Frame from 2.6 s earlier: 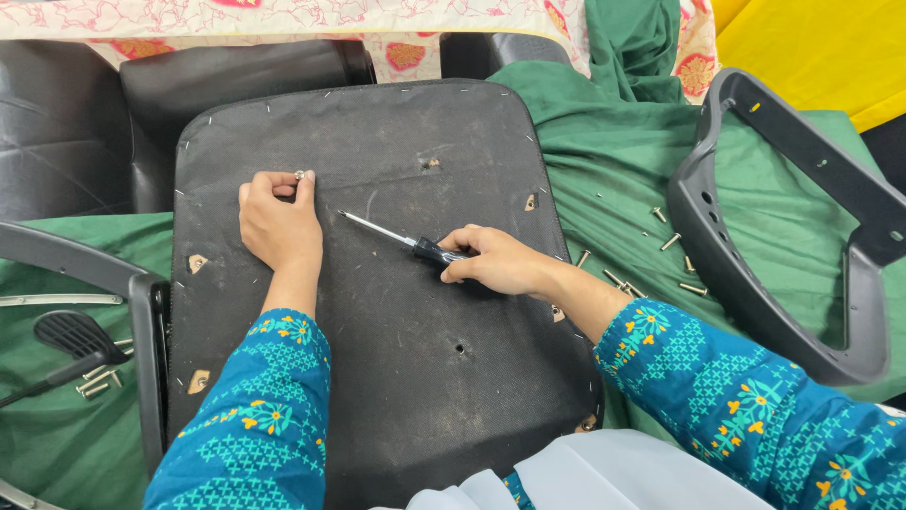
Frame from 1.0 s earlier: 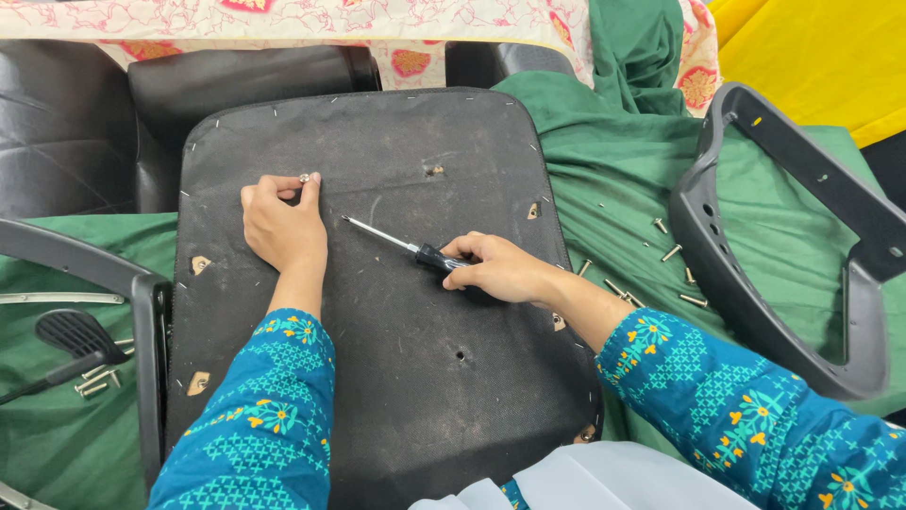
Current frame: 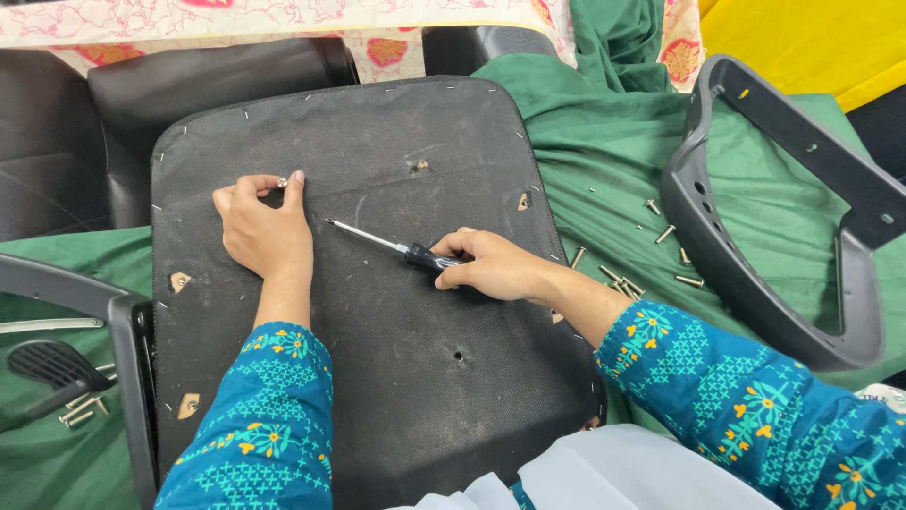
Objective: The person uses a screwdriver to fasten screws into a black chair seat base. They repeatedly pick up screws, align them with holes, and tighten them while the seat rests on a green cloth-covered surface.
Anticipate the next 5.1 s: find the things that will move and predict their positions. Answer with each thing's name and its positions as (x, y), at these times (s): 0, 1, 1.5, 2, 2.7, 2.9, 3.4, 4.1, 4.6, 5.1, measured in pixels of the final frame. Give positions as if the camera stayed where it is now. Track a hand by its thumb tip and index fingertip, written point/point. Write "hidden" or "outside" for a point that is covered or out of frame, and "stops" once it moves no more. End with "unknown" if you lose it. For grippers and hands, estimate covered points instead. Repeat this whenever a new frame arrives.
left hand: (297, 178)/(279, 187) (295, 187)/(289, 177) (293, 183)/(280, 195) (298, 181)/(276, 179) (299, 181)/(283, 193) (302, 180)/(283, 192) (305, 188)/(296, 177) (307, 178)/(291, 192) (310, 178)/(297, 178) (304, 182)/(295, 189)

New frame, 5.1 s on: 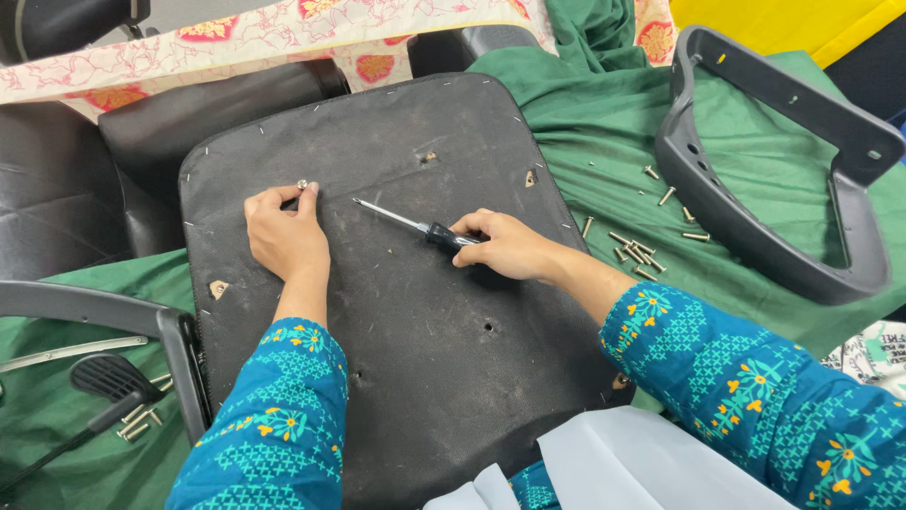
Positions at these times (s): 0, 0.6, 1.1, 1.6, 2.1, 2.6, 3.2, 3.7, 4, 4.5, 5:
black-handled screwdriver: (433, 232) (435, 229) (434, 226) (436, 228) (437, 229) (496, 196) (526, 208) (534, 235) (538, 239) (637, 199) (621, 197)
silver screw: (303, 184) (304, 183) (307, 183) (306, 182) (286, 184) (430, 229) (490, 247) hidden hidden hidden hidden
left hand: (311, 188)/(303, 197) (315, 179)/(299, 195) (309, 191)/(307, 182) (315, 183)/(304, 194) (296, 178)/(290, 192) (419, 217)/(420, 217) (488, 241)/(484, 225) (508, 253)/(494, 232) (512, 258)/(495, 236) (518, 279)/(495, 238) (518, 286)/(493, 245)
right hand: (457, 262)/(451, 246) (458, 259)/(451, 241) (457, 258)/(451, 242) (459, 258)/(452, 240) (459, 259)/(451, 242) (471, 220)/(480, 233) (496, 244)/(516, 237) (516, 281)/(530, 273) (520, 282)/(534, 275) (598, 237)/(619, 235) (596, 235)/(606, 229)

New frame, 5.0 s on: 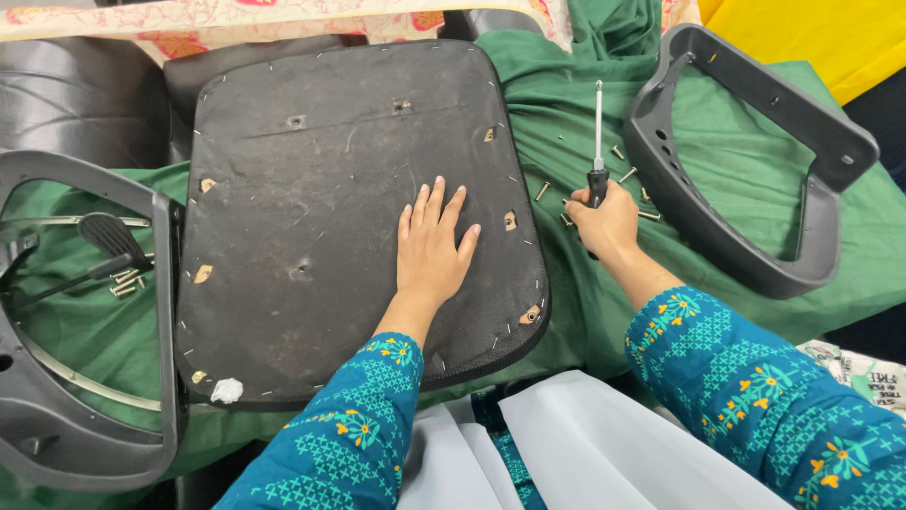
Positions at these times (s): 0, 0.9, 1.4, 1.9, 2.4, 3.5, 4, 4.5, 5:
black-handled screwdriver: (597, 170) (438, 219) (309, 288) (189, 307) (87, 323) (43, 341) (23, 349) (30, 339) (48, 338)
left hand: (477, 229)/(460, 188) (341, 273)/(301, 243) (231, 346)/(221, 329) (217, 373)/(200, 352) (206, 374)/(204, 363) stops
right hand: (570, 205)/(581, 200) (423, 246)/(432, 252) (329, 320)/(330, 295) (207, 318)/(189, 276) (80, 353)/(37, 284) (33, 374)/outside (6, 382)/outside (25, 365)/outside (12, 362)/outside

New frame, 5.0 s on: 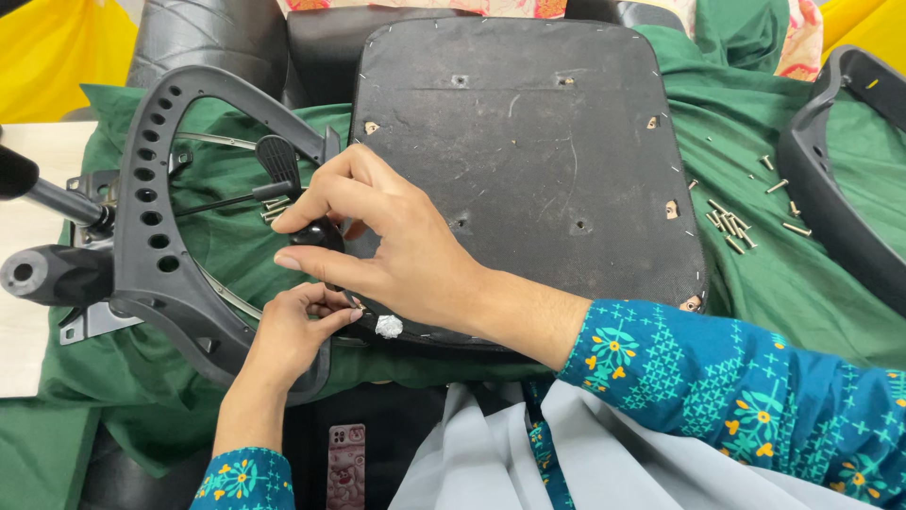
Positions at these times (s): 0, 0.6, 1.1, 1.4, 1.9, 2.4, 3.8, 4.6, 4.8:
black-handled screwdriver: (323, 246) (313, 268) (310, 279) (311, 277) (316, 280) (319, 261) (486, 193) (480, 201) (479, 202)
silver screw: (358, 307) hidden hidden hidden hidden hidden (355, 322) stops
left hand: (355, 315)/(347, 308) (354, 317)/(340, 298) (344, 319)/(332, 308) (344, 320)/(330, 307) (347, 307)/(336, 270) (348, 320)/(336, 313) (351, 325)/(341, 323) (346, 328)/(345, 317) (342, 331)/(342, 319)
right hand: (293, 265)/(285, 228) (290, 282)/(262, 251) (290, 312)/(259, 257) (286, 312)/(262, 257) (291, 302)/(248, 267) (307, 287)/(265, 230) (495, 233)/(505, 203) (495, 241)/(500, 207) (494, 241)/(498, 207)

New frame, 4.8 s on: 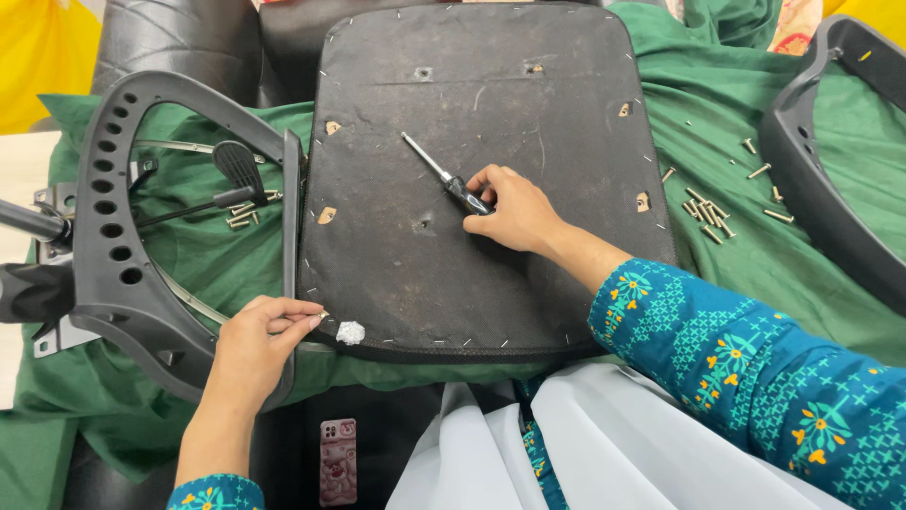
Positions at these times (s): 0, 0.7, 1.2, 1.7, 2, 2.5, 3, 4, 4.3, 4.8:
left hand: (315, 321)/(316, 309) (317, 316)/(298, 320) (313, 320)/(310, 310) (320, 316)/(303, 324) (326, 296)/(306, 312) (313, 322)/(310, 312) (319, 319)/(309, 311) (328, 325)/(322, 312) (321, 327)/(317, 318) (318, 332)/(322, 315)
right hand: (470, 225)/(475, 189) (466, 221)/(474, 182) (467, 221)/(474, 182) (467, 224)/(475, 186) (469, 228)/(476, 191) (469, 229)/(475, 192) (468, 229)/(474, 190) (470, 239)/(472, 199) (450, 224)/(479, 208) (452, 216)/(480, 212)

